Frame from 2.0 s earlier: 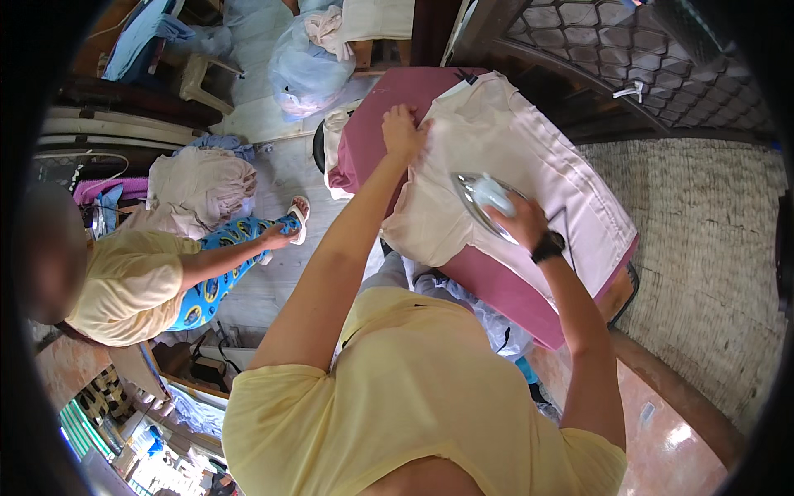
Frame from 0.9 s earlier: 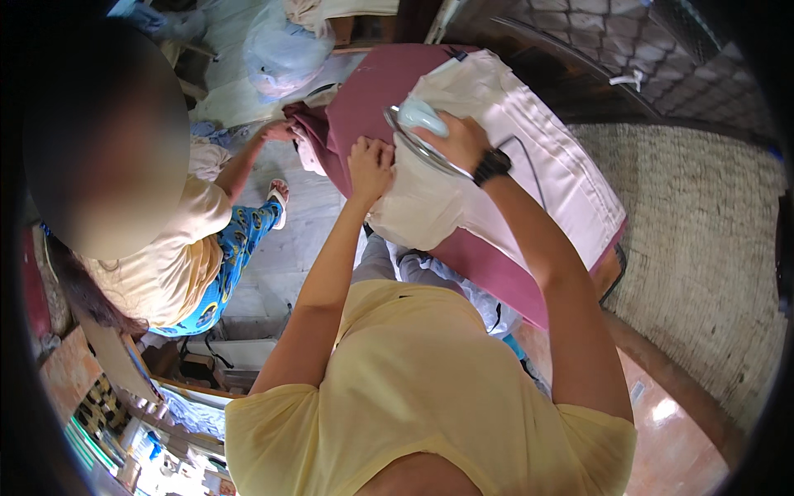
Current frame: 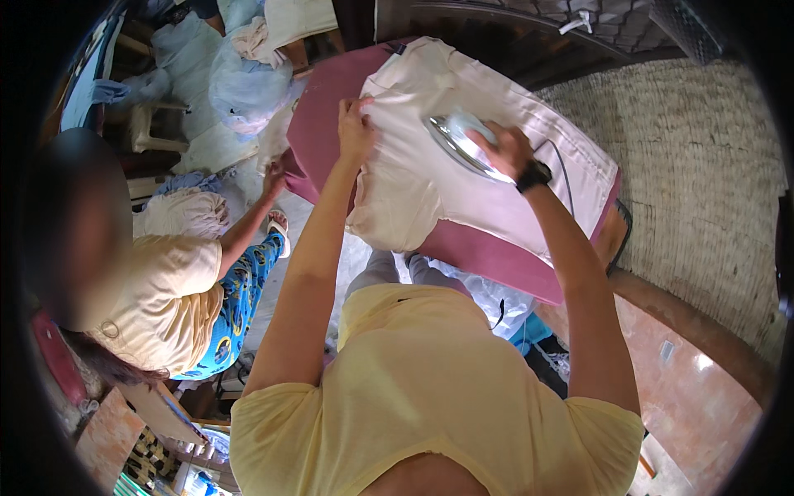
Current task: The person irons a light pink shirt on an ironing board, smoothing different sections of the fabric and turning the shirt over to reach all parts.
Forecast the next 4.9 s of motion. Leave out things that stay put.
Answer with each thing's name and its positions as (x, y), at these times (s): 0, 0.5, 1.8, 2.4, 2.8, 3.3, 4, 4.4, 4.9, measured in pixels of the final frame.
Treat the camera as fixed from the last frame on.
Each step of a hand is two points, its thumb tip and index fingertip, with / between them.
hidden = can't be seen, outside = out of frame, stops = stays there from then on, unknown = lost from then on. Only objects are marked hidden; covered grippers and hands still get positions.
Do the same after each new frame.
white and light blue clothes iron: (474, 145) (445, 143) (489, 211) (524, 227) (597, 240) (596, 252) (611, 260) (608, 245) (615, 262)
light pink shirt: (481, 167) (479, 150) (479, 150) (479, 150) (479, 150) (479, 150) (479, 150) (479, 150) (456, 136)
left hand: (365, 119)/(373, 99) (401, 169)/(408, 154) (390, 119)/(392, 100) (472, 202)/(486, 194) (496, 233)/(510, 211) (493, 232)/(507, 211) (495, 236)/(499, 217) (501, 239)/(499, 232) (352, 152)/(336, 147)
right hand: (471, 134)/(481, 134) (442, 130)/(445, 137) (485, 210)/(490, 209) (523, 226)/(528, 226) (594, 232)/(596, 235) (591, 251)/(592, 253) (613, 242)/(610, 243) (625, 228)/(621, 236) (593, 245)/(609, 251)

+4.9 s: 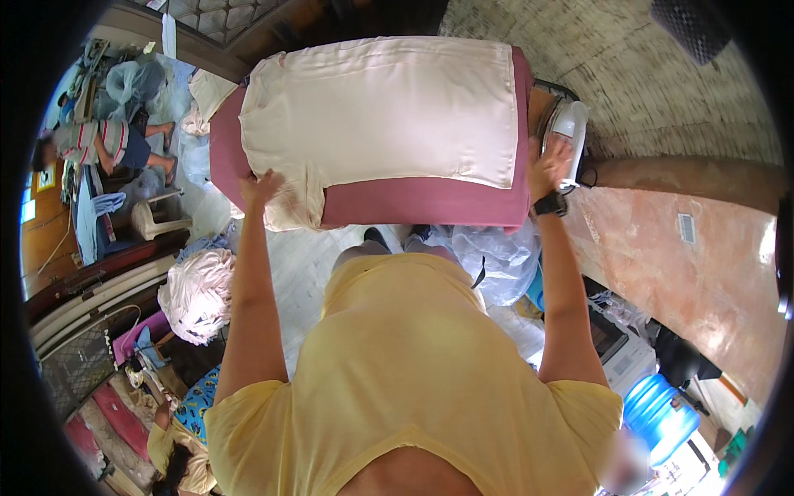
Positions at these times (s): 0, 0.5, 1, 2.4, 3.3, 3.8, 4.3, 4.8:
light pink shirt: (372, 114) (386, 110) (390, 162) (365, 155) (374, 141) (361, 155) (394, 154) (389, 155)
left hand: (268, 171)/(257, 174) (256, 185)/(252, 177) (285, 282)/(285, 274) (251, 206)/(239, 214) (271, 232)/(270, 235) (261, 231)/(247, 225) (333, 91)/(340, 79) (323, 78)/(320, 75)
right hand: (531, 142)/(557, 139) (518, 176)/(525, 181) (499, 294)/(502, 298) (500, 188)/(519, 183) (506, 185)/(522, 187) (513, 185)/(534, 177) (493, 106)/(508, 98) (502, 97)/(508, 96)

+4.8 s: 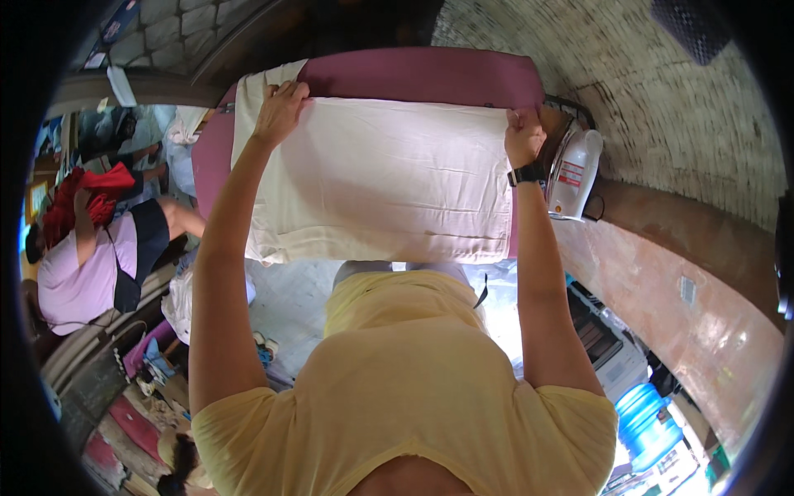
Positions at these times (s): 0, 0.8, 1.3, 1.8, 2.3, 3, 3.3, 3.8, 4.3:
white and light blue clothes iron: (573, 174) (573, 174) (573, 174) (573, 174) (540, 187) (501, 144) (504, 144) (449, 140) (357, 108)
light pink shirt: (385, 176) (390, 171) (398, 171) (384, 165) (393, 171) (365, 167) (365, 167) (363, 173) (348, 180)
left hand: (307, 99)/(304, 96) (486, 100)/(493, 88) (498, 99)/(503, 95) (497, 187)/(512, 162) (497, 105)/(504, 105) (461, 142)/(467, 117) (450, 131)/(460, 112) (322, 109)/(317, 98) (292, 87)/(290, 83)
right hand: (509, 116)/(516, 115) (503, 226)/(513, 224) (503, 226)/(510, 229) (557, 195)/(576, 198) (542, 169)/(548, 177) (501, 117)/(520, 143) (503, 123)/(520, 146) (438, 136)/(462, 122) (334, 111)/(360, 97)

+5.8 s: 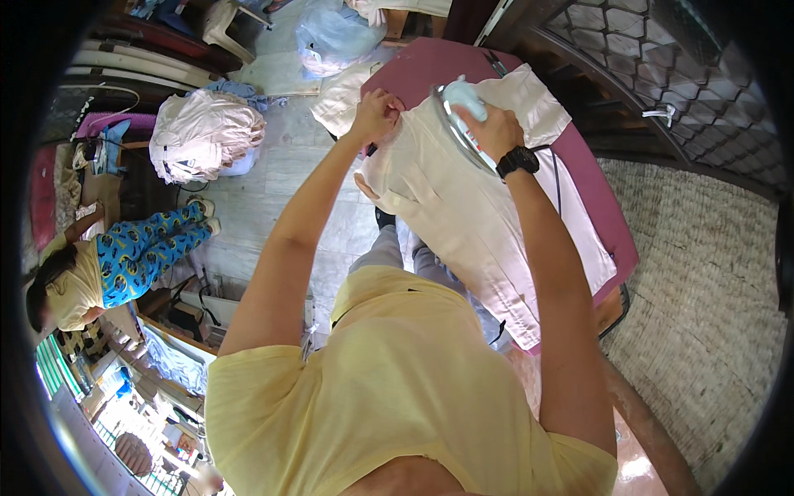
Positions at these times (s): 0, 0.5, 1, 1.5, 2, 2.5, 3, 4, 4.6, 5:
white and light blue clothes iron: (466, 126) (452, 115) (440, 111) (449, 153) (447, 155) (427, 137) (575, 304) (471, 193) (539, 295) (547, 307)
left hand: (396, 113)/(398, 102) (409, 114)/(399, 111) (402, 113)/(399, 110) (400, 111)/(400, 109) (399, 110)/(399, 108) (368, 83)/(371, 80) (418, 111)/(410, 95) (415, 97)/(404, 90) (470, 187)/(480, 172) (469, 185)/(478, 172)
right hand: (458, 112)/(480, 121) (437, 98)/(465, 104) (422, 90)/(454, 102) (433, 140)/(453, 136) (433, 144)/(454, 144) (412, 125)/(438, 124) (575, 281)/(578, 292) (471, 182)/(467, 198) (542, 307)/(542, 306) (553, 314)/(548, 317)

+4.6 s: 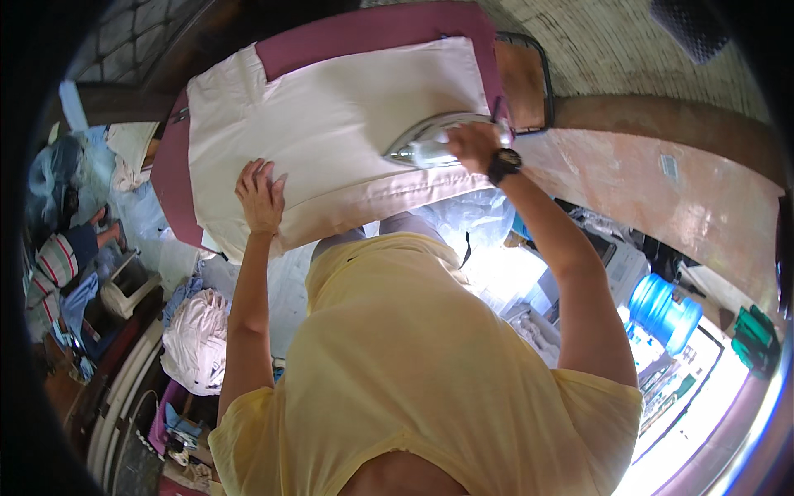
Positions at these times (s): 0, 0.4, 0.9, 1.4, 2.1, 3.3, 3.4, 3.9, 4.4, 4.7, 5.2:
white and light blue clothes iron: (440, 141) (460, 138) (364, 144) (419, 136) (424, 99) (424, 49) (429, 71) (457, 95) (467, 71) (483, 75) (458, 137)
left hand: (281, 178)/(272, 163) (279, 179)/(271, 165) (232, 144)/(240, 135) (314, 105)/(316, 87) (332, 75)/(326, 60) (354, 86)/(350, 65) (352, 86)/(349, 65) stops
right hand: (453, 146)/(454, 144) (469, 138)/(474, 142) (345, 168)/(359, 143) (397, 157)/(414, 134) (412, 106)/(425, 86) (420, 33)/(439, 43) (422, 45)/(440, 56) (449, 82)/(464, 81) (461, 54)/(481, 63) (476, 64)/(488, 70) (451, 135)/(456, 140)

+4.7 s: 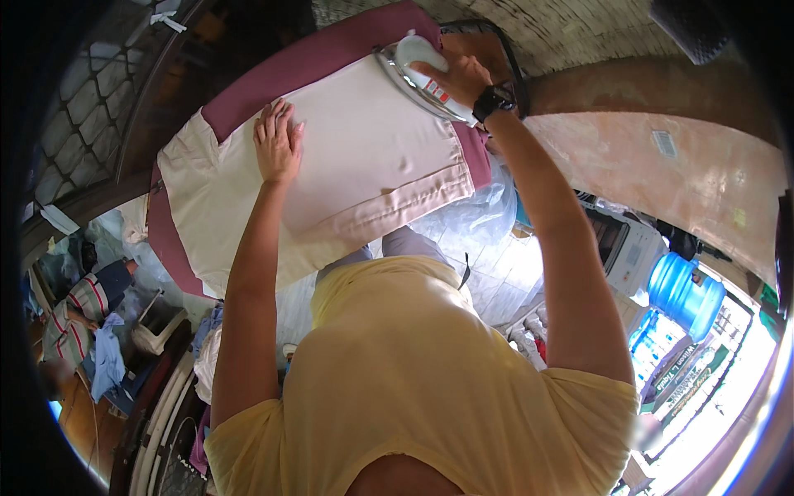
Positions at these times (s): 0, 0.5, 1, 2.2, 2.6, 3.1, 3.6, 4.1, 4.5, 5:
white and light blue clothes iron: (428, 79) (414, 154) (447, 139) (297, 210) (269, 191) (254, 149) (306, 94) (421, 89) (433, 91) (483, 78)
left hand: (300, 123)/(291, 104) (295, 124)/(288, 106) (291, 125)/(289, 108) (202, 258)/(192, 256) (219, 208)/(213, 199) (223, 203)/(217, 196) (278, 163)/(272, 151) (282, 161)/(274, 151) (281, 160)/(271, 150) (457, 201)/(471, 191)
right hand: (412, 71)/(435, 71) (405, 154)/(414, 157) (452, 134)/(459, 138) (290, 228)/(293, 197) (256, 202)/(275, 174) (232, 140)/(251, 122) (285, 82)/(315, 73) (413, 70)/(443, 75) (431, 69)/(453, 77) (479, 49)/(494, 56)

